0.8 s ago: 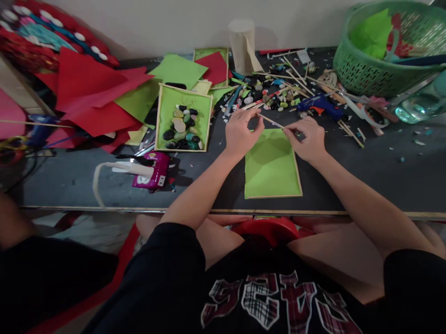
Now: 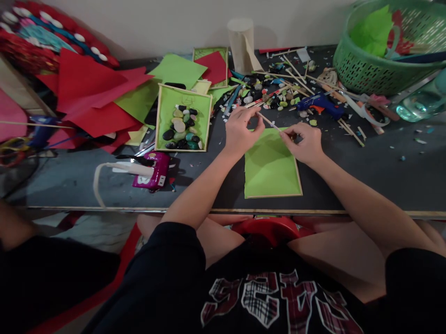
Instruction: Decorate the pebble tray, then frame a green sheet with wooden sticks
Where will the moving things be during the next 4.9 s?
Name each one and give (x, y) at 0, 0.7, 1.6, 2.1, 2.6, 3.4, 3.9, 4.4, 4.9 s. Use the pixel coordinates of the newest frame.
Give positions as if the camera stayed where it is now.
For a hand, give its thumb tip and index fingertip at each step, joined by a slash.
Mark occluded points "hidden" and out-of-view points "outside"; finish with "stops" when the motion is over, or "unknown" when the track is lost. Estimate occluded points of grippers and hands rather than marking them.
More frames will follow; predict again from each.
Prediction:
short wooden stick: (270, 122) (268, 126) (267, 124) (276, 106) hidden hidden hidden hidden hidden
long wooden stick: hidden hidden hidden hidden (296, 72) (296, 72) (294, 80) (289, 100) (289, 100)
thin wooden stick: hidden hidden hidden hidden hidden hidden hidden (274, 73) (260, 82)
left hand: (260, 117)/(260, 109) (258, 118)/(261, 113) (256, 116)/(254, 118) (243, 109)/(246, 110) (259, 135)/(265, 141) (258, 137)/(266, 143) (259, 136)/(267, 143) (260, 135)/(268, 141) (237, 101)/(235, 88)
right hand: (281, 133)/(284, 140) (278, 136)/(281, 144) (279, 136)/(280, 142) (290, 112)/(287, 114) (293, 65)/(315, 70) (298, 84)/(303, 79) (286, 68)/(289, 73) (290, 76)/(288, 74) (290, 84)/(286, 84)

